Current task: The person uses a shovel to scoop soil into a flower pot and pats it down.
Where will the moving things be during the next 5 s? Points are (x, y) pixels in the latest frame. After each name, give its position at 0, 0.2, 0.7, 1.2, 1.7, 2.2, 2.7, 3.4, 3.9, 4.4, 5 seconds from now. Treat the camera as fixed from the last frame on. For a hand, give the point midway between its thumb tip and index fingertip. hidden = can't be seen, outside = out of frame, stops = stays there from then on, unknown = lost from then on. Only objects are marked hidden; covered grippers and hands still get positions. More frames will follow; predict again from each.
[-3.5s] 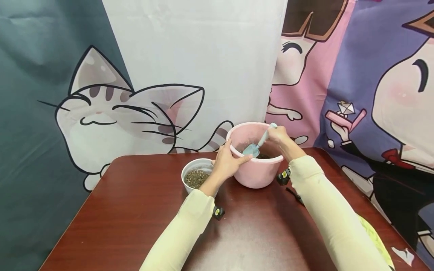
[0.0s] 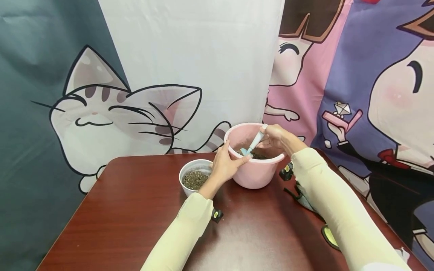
light blue plastic shovel: hidden (252, 148) (254, 142) (259, 138) (262, 135) (265, 136) (263, 133) (236, 140) (224, 149) (220, 152) (221, 151)
left hand: (239, 148) (239, 147) (238, 147) (237, 146) (219, 150) (197, 164) (194, 175) stops

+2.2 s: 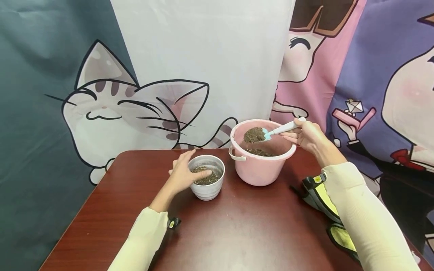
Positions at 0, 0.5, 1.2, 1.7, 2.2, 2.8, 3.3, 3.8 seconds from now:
light blue plastic shovel: (272, 133) (270, 130) (242, 136) (230, 145) (226, 148) (227, 147) (250, 133) (271, 126)
left hand: (203, 160) (200, 170) (200, 170) (200, 170) (200, 170) (200, 170) (203, 161) (231, 148)
right hand: (291, 119) (290, 117) (260, 121) (245, 128) (235, 132) (234, 133) (267, 118) (288, 114)

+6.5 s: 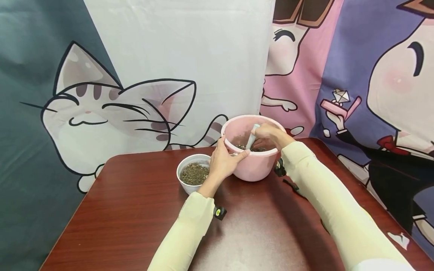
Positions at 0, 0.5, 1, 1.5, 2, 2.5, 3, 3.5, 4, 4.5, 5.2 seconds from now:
light blue plastic shovel: (248, 145) (248, 145) (248, 143) (249, 140) (251, 136) (254, 132) (257, 130) (262, 129) (260, 126) (248, 128) (222, 140)
right hand: (252, 134) (251, 133) (254, 127) (258, 122) (262, 119) (268, 117) (274, 114) (279, 114) (279, 110) (266, 112) (233, 122)

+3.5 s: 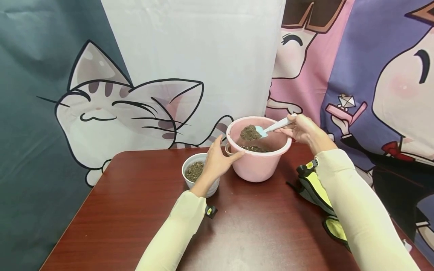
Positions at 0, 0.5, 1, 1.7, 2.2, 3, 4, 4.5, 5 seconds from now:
light blue plastic shovel: (267, 130) (266, 127) (254, 129) (227, 140) (222, 144) (226, 142) (257, 134) (261, 139) (261, 142)
left hand: (232, 142) (213, 148) (198, 161) (195, 169) (195, 169) (196, 168) (237, 146) (242, 144) (243, 143)
right hand: (285, 117) (284, 113) (272, 114) (239, 123) (231, 127) (237, 125) (270, 118) (268, 125) (268, 127)

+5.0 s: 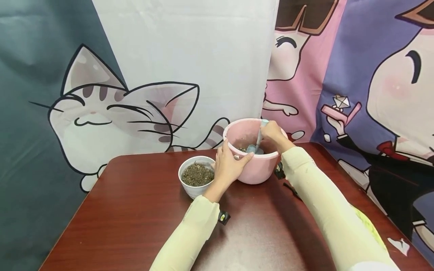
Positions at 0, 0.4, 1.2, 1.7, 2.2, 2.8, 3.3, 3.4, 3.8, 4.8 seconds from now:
right hand: (264, 129) (265, 129) (265, 134) (264, 134) (260, 137) (255, 138) unknown

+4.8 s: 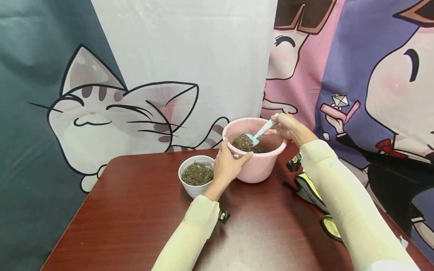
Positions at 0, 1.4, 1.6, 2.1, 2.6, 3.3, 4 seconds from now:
light blue plastic shovel: (258, 135) (264, 126) (264, 126) (258, 123) (238, 127) (221, 142) (215, 147)
left hand: (238, 144) (225, 147) (215, 149) (193, 166) (192, 172) stops
right hand: (271, 119) (282, 111) (282, 110) (276, 108) (256, 110) (232, 124) (223, 131)

